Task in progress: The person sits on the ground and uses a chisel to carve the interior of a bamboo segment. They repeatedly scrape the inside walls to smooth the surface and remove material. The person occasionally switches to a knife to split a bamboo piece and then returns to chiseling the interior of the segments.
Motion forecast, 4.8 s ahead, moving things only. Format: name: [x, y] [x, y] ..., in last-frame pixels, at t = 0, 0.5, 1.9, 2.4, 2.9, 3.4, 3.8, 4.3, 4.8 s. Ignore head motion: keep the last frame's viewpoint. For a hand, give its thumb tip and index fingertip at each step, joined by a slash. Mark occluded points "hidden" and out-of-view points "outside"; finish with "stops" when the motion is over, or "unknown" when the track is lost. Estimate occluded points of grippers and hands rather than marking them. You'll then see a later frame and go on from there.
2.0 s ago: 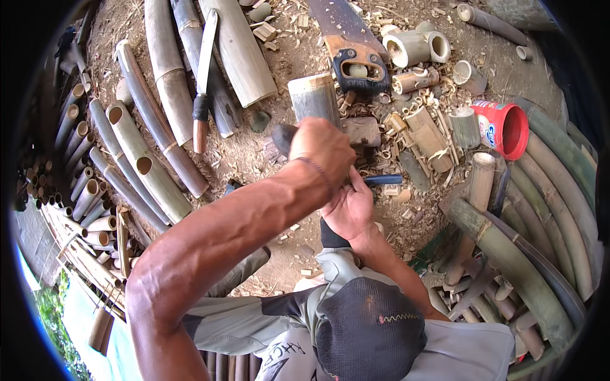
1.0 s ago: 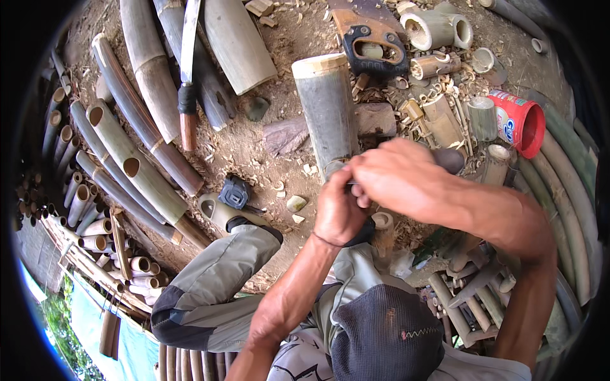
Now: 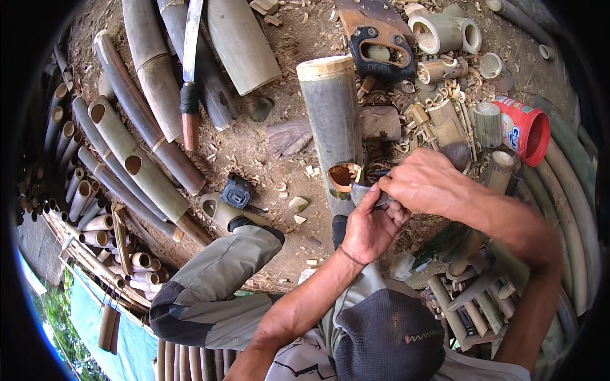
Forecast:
curved carving knife with dark handle: [405, 179] [343, 211] [346, 212] [377, 186] [382, 190] [371, 183] [325, 222] [336, 192] [330, 194]
left hand: [371, 186]/[390, 181] [346, 195]/[340, 219] [343, 197]/[340, 216] [368, 176]/[383, 179] [380, 179]/[386, 189] [357, 205]/[373, 197] [329, 247]/[315, 224] [309, 193]/[300, 192] [303, 209]/[295, 205]
right hand: [403, 197]/[400, 192] [334, 224]/[340, 209] [341, 231]/[343, 212] [391, 193]/[382, 173] [389, 201]/[387, 185] [368, 191]/[373, 184] [325, 208]/[322, 217] [353, 176]/[340, 175] [352, 172]/[335, 177]

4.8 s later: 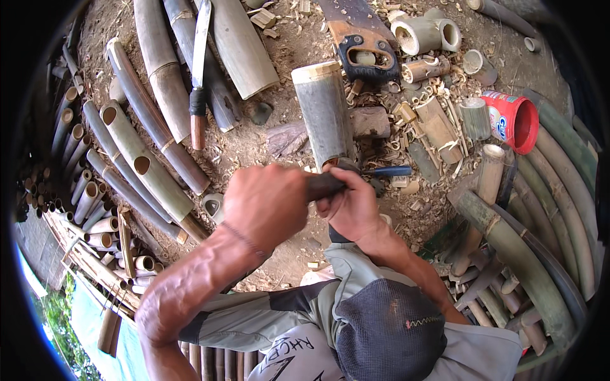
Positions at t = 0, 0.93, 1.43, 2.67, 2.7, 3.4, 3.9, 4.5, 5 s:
curved carving knife with dark handle: [318, 186] [353, 206] [321, 219] [303, 211] [303, 212] [329, 218] [314, 209] [315, 149] [352, 215]
left hand: [294, 199]/[286, 196] [349, 239]/[337, 219] [297, 241]/[299, 225] [274, 224]/[277, 213] [273, 225]/[277, 213] [316, 244]/[314, 227] [321, 229]/[313, 221] [314, 163]/[306, 153] [352, 243]/[348, 223]
right hand: [339, 166]/[323, 170] [342, 194]/[340, 199] [326, 211]/[319, 213] [318, 202]/[303, 202] [318, 203]/[303, 203] [332, 207]/[327, 215] [310, 198]/[314, 203] [352, 166]/[336, 164] [341, 220]/[343, 206]

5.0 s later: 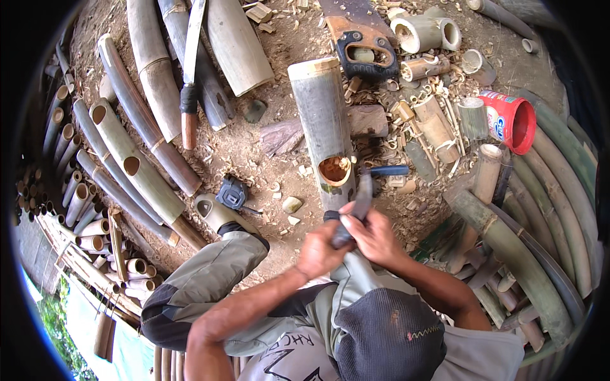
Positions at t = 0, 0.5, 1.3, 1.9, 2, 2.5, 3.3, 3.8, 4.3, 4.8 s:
curved carving knife with dark handle: [353, 215] [395, 167] [362, 197] [359, 198] [351, 201] [363, 183] [385, 194] [420, 211] [423, 221] [419, 225]
long dark gray stained bamboo pole: [199, 63] [199, 63] [199, 63] [199, 63] [199, 63] [199, 63] [199, 63] [199, 63] [199, 63] [178, 33]
left hand: [351, 244]/[348, 224] [365, 177]/[385, 186] [356, 188]/[363, 201] [353, 191]/[364, 210] [344, 193]/[346, 219] [367, 179]/[368, 196] [224, 183]/[217, 180] [193, 146]/[175, 152] [218, 92]/[224, 89] [230, 81]/[245, 83]
right hand: [342, 220]/[344, 206] [392, 188]/[386, 174] [363, 220]/[357, 196] [368, 220]/[360, 211] [349, 224]/[347, 210] [373, 202]/[368, 180] [398, 190]/[394, 176] [410, 214]/[425, 203] [408, 228]/[422, 219] [403, 231]/[414, 223]

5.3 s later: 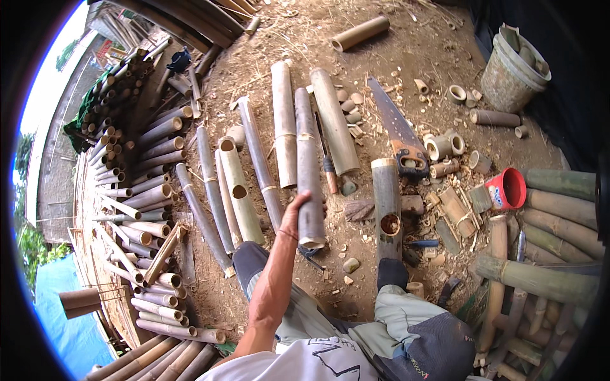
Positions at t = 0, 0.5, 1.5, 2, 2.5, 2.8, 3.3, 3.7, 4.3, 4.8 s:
curved carving knife with dark handle: [448, 289] [448, 289] hidden hidden hidden hidden [446, 294] [403, 267] [451, 230] [467, 240]
long dark gray stained bamboo pole: [307, 164] [330, 117] [467, 234] [458, 236] [458, 238] [474, 220] [382, 208] [381, 229] [356, 233] [323, 219]
short tan wooden log: [415, 290] [415, 290] hidden hidden hidden [491, 303] [420, 295] stops
left hand: [307, 191]/[319, 196] [359, 133]/[348, 116] [442, 268]/[462, 210] [441, 263]/[463, 223] [429, 257]/[458, 225] [422, 260]/[452, 217] [425, 281]/[443, 201] [425, 293]/[452, 220] [417, 283]/[418, 196] [387, 250]/[387, 209]
right hand: [434, 316]/[445, 311] [434, 331]/[448, 328] unknown

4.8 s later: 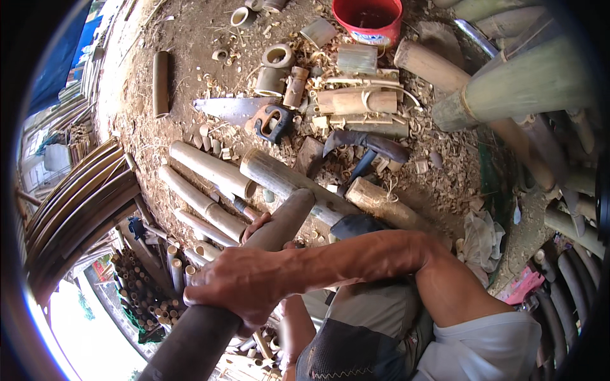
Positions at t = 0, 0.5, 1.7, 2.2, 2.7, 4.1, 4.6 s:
curved carving knife with dark handle: [367, 142] [367, 142] [296, 134] [284, 176] [319, 153] [338, 220] [346, 219]
long dark gray stained bamboo pole: [238, 276] [234, 276] [219, 234] stops
left hand: [296, 249]/[257, 225] [279, 265]/[240, 241] [323, 213]/[321, 209] [330, 200]/[324, 195] [330, 199]/[325, 194] [319, 208]/[318, 195] [319, 202]/[325, 196]
right hand: [244, 329]/[201, 304] [224, 333]/[186, 305] [286, 116]/[289, 110] [278, 178]/[282, 173] [305, 133]/[311, 137] [346, 245]/[337, 243] [354, 238]/[349, 237]

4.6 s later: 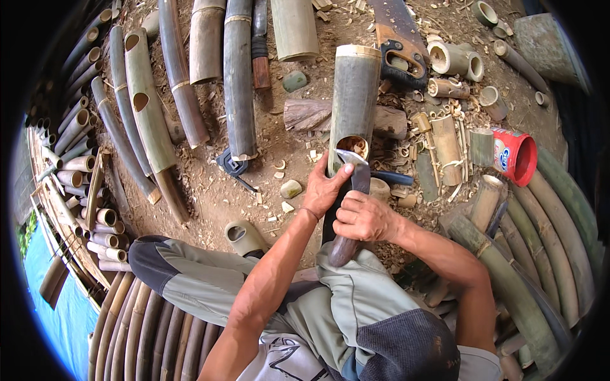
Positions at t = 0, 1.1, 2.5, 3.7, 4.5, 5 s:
curved carving knife with dark handle: [355, 205] [441, 183] [431, 171] stops
thick gray-green bamboo segment with carved hole: [352, 124] [352, 124] [417, 156] [349, 173] [353, 156] [353, 156]
long dark gray stained bamboo pole: [238, 67] [238, 67] [238, 67] [238, 67] [232, 30] [238, 7]
left hand: [353, 165]/[343, 155] [365, 183]/[334, 157] [382, 202]/[429, 135] [372, 168]/[349, 135] [256, 103]/[228, 88] [267, 66]/[254, 54]
right hand: [346, 229]/[344, 224] [419, 171]/[435, 153] [348, 305]/[357, 304] [355, 312]/[364, 310] [375, 260]/[383, 251] [366, 201]/[370, 179]

